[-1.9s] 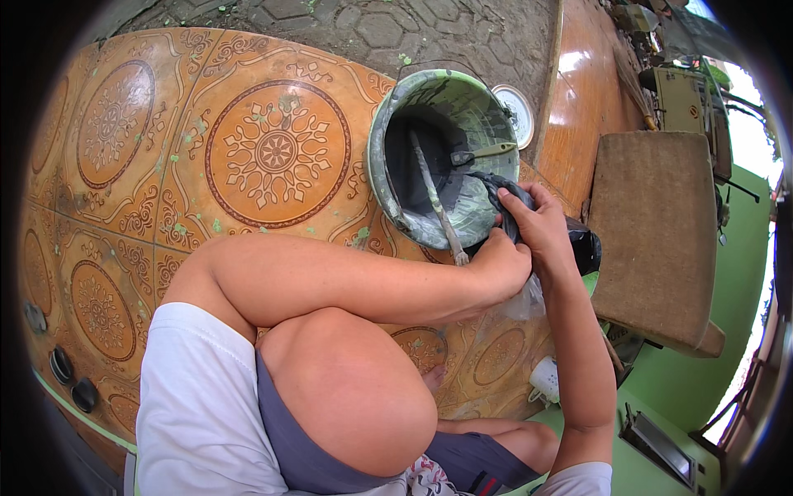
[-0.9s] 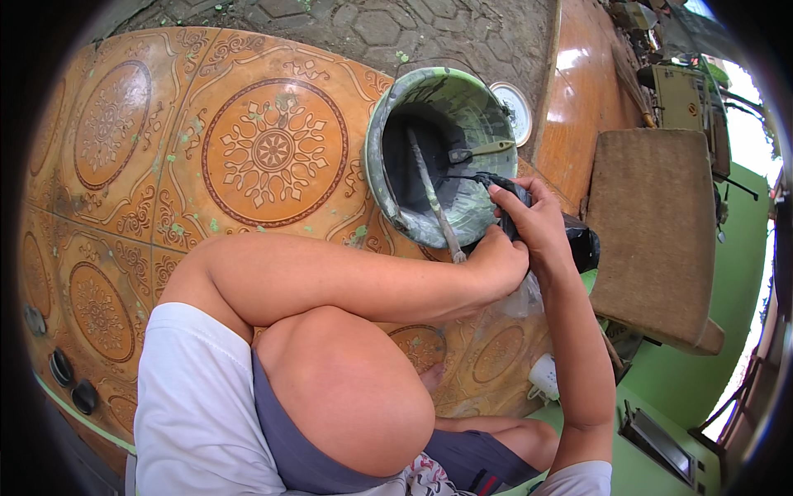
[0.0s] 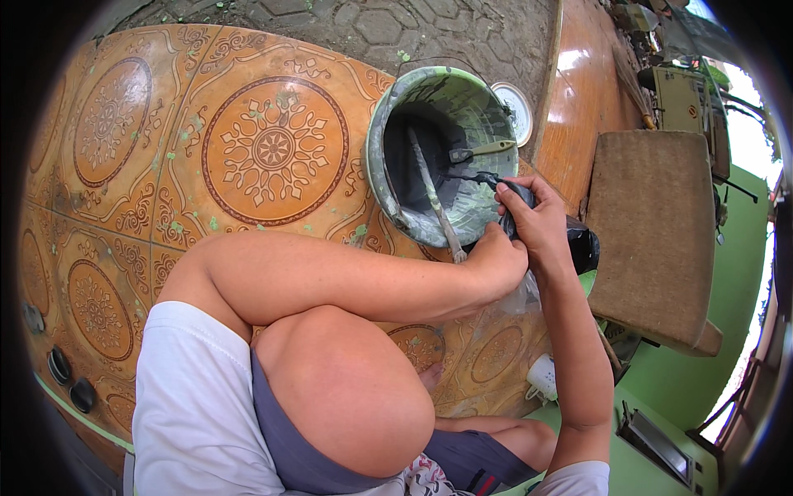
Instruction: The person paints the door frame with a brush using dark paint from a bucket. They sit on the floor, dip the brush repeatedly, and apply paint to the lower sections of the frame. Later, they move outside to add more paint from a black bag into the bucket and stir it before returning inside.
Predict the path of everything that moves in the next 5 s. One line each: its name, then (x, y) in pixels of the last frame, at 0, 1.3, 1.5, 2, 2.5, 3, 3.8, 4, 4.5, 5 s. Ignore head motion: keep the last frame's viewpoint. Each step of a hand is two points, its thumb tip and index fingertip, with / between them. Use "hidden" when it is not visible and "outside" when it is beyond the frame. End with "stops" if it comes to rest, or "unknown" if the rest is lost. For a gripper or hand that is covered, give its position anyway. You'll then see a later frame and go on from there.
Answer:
left hand: (519, 242)/(502, 242) (518, 240)/(501, 240) (517, 239)/(504, 244) (518, 241)/(500, 239) (515, 239)/(501, 240) (512, 238)/(499, 240) (512, 238)/(500, 242) (512, 239)/(501, 242) (516, 234)/(500, 222) (523, 227)/(494, 206)

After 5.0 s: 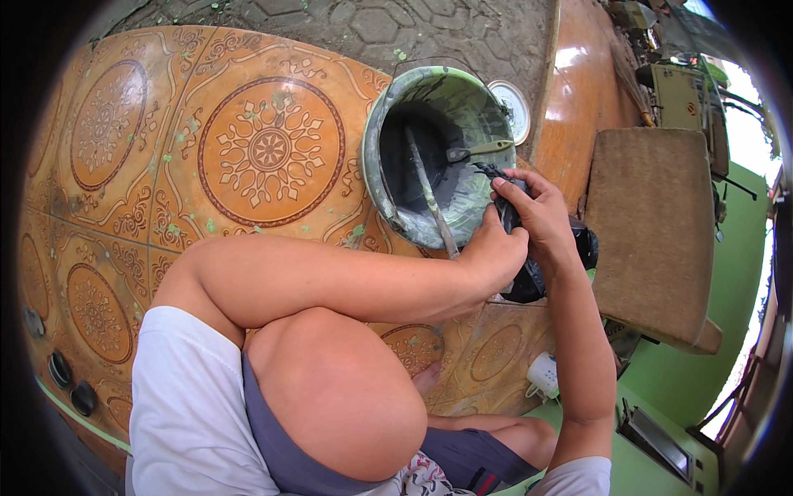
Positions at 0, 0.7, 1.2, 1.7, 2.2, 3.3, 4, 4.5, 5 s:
small plastic pouch of black paint: (507, 207) (535, 207) (534, 213) (524, 212) (517, 208) (505, 199) (503, 198) (515, 222) (525, 247)
small paintbrush with pale green handle: (477, 150) (477, 150) (477, 150) (477, 150) (477, 155) (528, 144) (525, 145) (492, 140) (473, 151)
left hand: (521, 227)/(492, 207) (536, 178)/(533, 176) (534, 171)/(533, 180) (522, 182)/(527, 191) (509, 180)/(514, 195) (506, 185)/(505, 200) (501, 183)/(502, 196) (513, 203)/(511, 215) (523, 231)/(517, 238)
right hand: (496, 182)/(496, 175) (544, 180)/(535, 168) (551, 180)/(545, 170) (518, 146)/(519, 125) (503, 153)/(506, 143) (586, 110)/(579, 104) (570, 107)/(562, 100) (519, 132)/(517, 125) (498, 152)/(497, 140)

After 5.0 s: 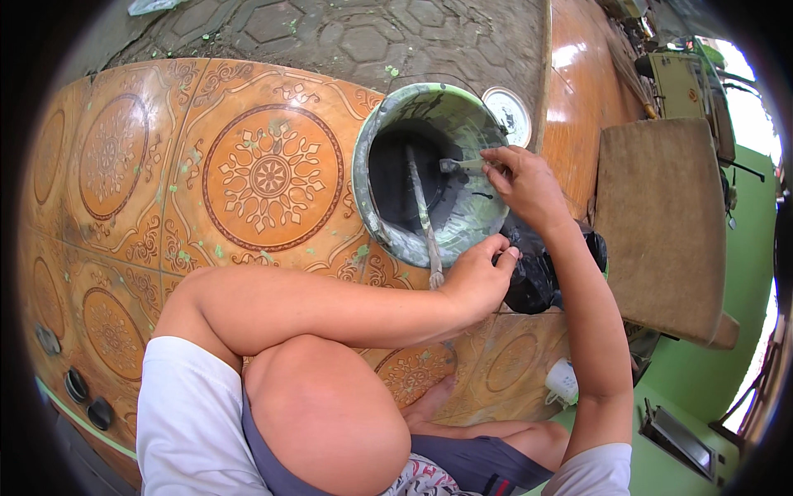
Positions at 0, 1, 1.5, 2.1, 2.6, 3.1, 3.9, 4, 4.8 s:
paint-stained green bucket: (430, 175) (430, 175) (430, 175) (430, 175) (430, 175) (429, 151) (442, 264) (439, 261) (403, 225)
small plastic pouch of black paint: (519, 264) (718, 342) (636, 300) hidden hidden hidden hidden hidden hidden
small paintbrush with pale green handle: (471, 165) hidden hidden hidden (501, 156) stops
left hand: (515, 249)/(512, 255) (737, 332)/(727, 330) (647, 295)/(639, 293) (585, 267)/(580, 257) (628, 342)/(618, 332) (510, 197)/(478, 180) (520, 343)/(503, 316) (511, 332)/(494, 309) (427, 221)/(412, 207)
right hand: (488, 168)/(488, 155) (656, 316)/(651, 309) (661, 320)/(656, 313) (626, 271)/(622, 266) (605, 251)/(599, 246) (639, 290)/(641, 292) (597, 378)/(573, 364) (589, 379)/(567, 358) (455, 401)/(451, 376)

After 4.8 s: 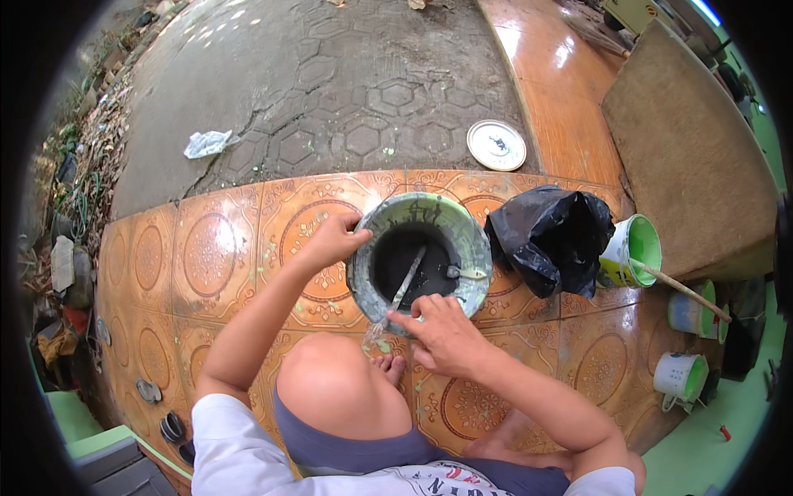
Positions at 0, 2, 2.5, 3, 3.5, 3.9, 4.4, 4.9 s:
paint-stained green bucket: (419, 260) (416, 261) (416, 269) (426, 272) stops
small paintbrush with pale green handle: (466, 273) (384, 249) (371, 239) (407, 238) (409, 243) stops
paint-coated gray stirring stick: (400, 294) (469, 294) (471, 316) (464, 335) (456, 342) (474, 321) (474, 327) (464, 337)
left hand: (370, 233)/(370, 231) (393, 250)/(386, 241) (382, 242)/(375, 235) (408, 242)/(404, 235) stops
right hand: (418, 346)/(397, 316) (451, 303)/(453, 293) (454, 307)/(455, 301) (456, 315)/(457, 306) (449, 322)/(451, 313) (458, 314)/(460, 306) (455, 316)/(456, 308) (452, 316)/(454, 308)

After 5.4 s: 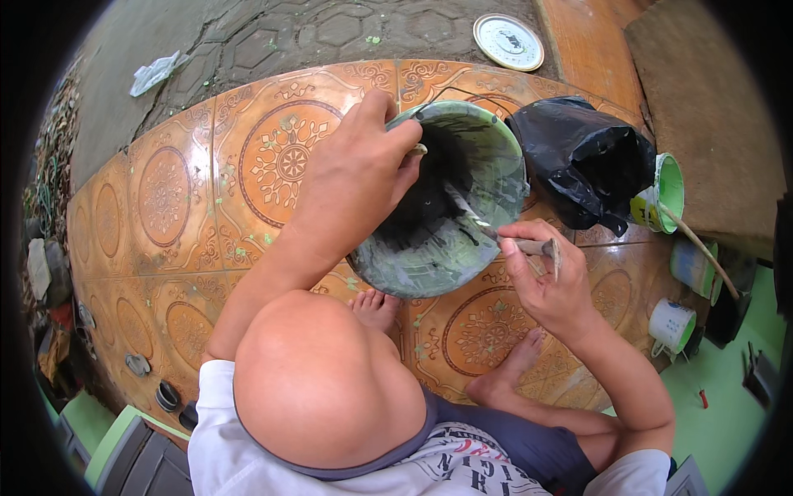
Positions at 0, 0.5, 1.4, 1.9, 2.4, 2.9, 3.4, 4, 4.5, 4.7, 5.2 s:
paint-stained green bucket: (436, 198) (445, 196) (440, 197) (442, 197) (454, 195) (467, 189) (496, 179) (542, 167) (550, 154) (566, 164) (509, 163)
small paintbrush with pale green handle: (418, 150) (422, 147) (418, 148) (419, 150) (426, 149) (430, 140) (447, 123) (510, 116) (525, 104) (539, 118) (462, 119)
paint-coated gray stirring stick: (489, 231) (479, 263) (484, 243) (476, 262) (478, 254) (481, 243) (461, 248) (484, 257) stops
left hand: (419, 156)/(408, 143) (420, 155)/(410, 142) (421, 155)/(407, 144) (420, 154)/(407, 145) (429, 151)/(416, 140) (437, 147)/(422, 135) (463, 131)/(451, 117) (511, 116)/(501, 107) (524, 109)/(520, 100) (531, 117)/(526, 109) (463, 121)/(452, 110)
right hand: (502, 259)/(505, 246) (495, 271)/(497, 258) (500, 259)/(501, 248) (494, 269)/(496, 253) (500, 262)/(504, 250) (514, 258)/(517, 245) (531, 278)/(533, 255) (678, 219)/(673, 211) (656, 153)/(651, 148) (671, 165)/(668, 161) (695, 179)/(701, 189)

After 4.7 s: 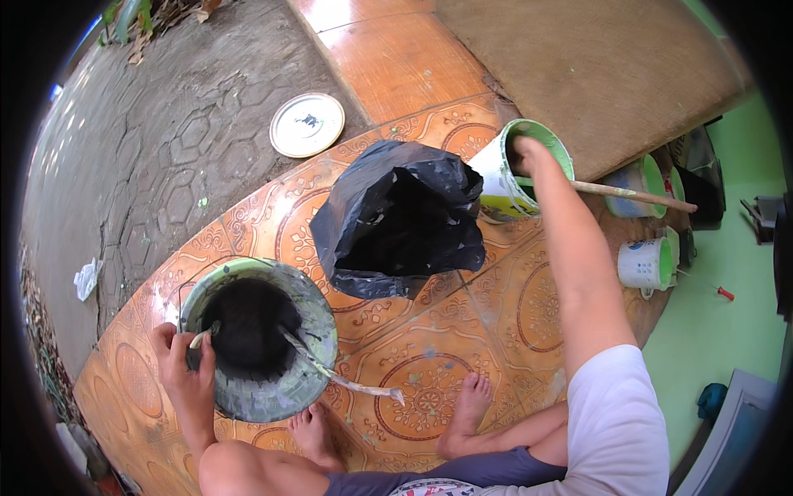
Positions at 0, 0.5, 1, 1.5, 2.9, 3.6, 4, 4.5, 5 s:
paint-stained green bucket: (256, 340) (210, 382) (190, 417) (180, 421) (185, 409) (188, 406) (189, 409) stops
small paintbrush with pale green handle: (203, 336) (170, 376) (164, 402) (156, 405) (156, 398) (155, 393) (159, 396) stops
paint-coated gray stirring stick: (333, 376) (333, 376) (333, 376) (310, 358) (281, 342) (278, 382) (296, 381) (290, 352) (299, 370)
left hand: (194, 346)/(184, 349) (172, 375)/(161, 377) (167, 402)/(158, 404) (160, 405)/(152, 408) (161, 398)/(152, 400) (160, 395)/(150, 394) (164, 398)/(154, 398) (165, 402)/(157, 405) (165, 402)/(157, 405)
right hand: (487, 143)/(480, 142) (431, 211)/(442, 223) (226, 419)/(223, 401) (262, 436)/(251, 406) (250, 423)/(232, 395) (249, 433)/(229, 409) (261, 438)/(241, 414) (261, 425)/(243, 397) (275, 434)/(246, 404)

